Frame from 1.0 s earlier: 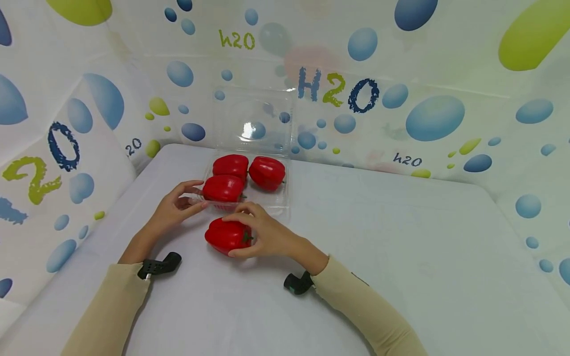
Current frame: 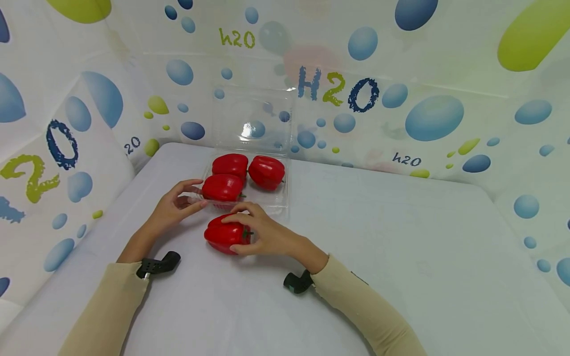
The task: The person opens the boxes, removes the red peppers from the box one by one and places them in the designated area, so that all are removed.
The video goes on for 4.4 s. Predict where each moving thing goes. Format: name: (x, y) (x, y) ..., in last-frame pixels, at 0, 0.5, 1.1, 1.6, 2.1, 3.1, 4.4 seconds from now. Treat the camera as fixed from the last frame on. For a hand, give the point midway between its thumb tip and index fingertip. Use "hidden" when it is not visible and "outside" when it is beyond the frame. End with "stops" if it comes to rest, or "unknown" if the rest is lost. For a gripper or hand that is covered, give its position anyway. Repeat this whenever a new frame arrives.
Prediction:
right hand: (222, 238) (222, 236) (224, 234) (228, 225) (233, 215) (244, 198) (261, 177)

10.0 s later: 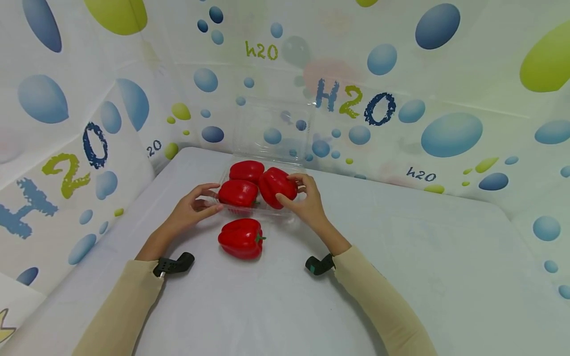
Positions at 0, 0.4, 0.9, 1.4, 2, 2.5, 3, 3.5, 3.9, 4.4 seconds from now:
red bell pepper: (278, 187) (278, 188) (279, 188) (280, 189) (281, 191) (281, 194) (282, 197) (279, 206) (279, 211) (280, 218)
right hand: (276, 186) (278, 187) (281, 187) (283, 188) (284, 190) (286, 192) (287, 194) (283, 202) (283, 205) (282, 210)

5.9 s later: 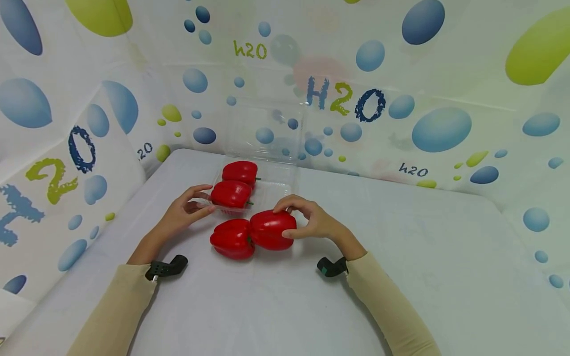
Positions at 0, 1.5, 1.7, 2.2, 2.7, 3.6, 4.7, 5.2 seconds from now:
red bell pepper: (232, 239) (223, 238) (221, 238) (218, 237) stops
red bell pepper: (273, 229) (263, 241) (262, 241) (259, 242) (258, 243) stops
right hand: (273, 223) (263, 236) (262, 237) (259, 241) (257, 243) (258, 239) (262, 229) (262, 225)

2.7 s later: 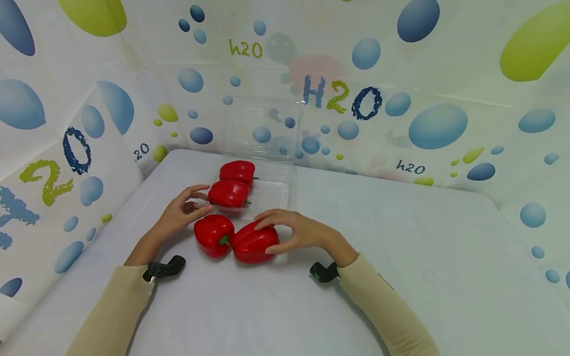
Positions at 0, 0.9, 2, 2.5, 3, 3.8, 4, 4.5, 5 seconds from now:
right hand: (255, 242) (256, 239) (259, 228) (260, 224) (255, 221) (250, 210) (249, 208) (245, 203) (241, 198)

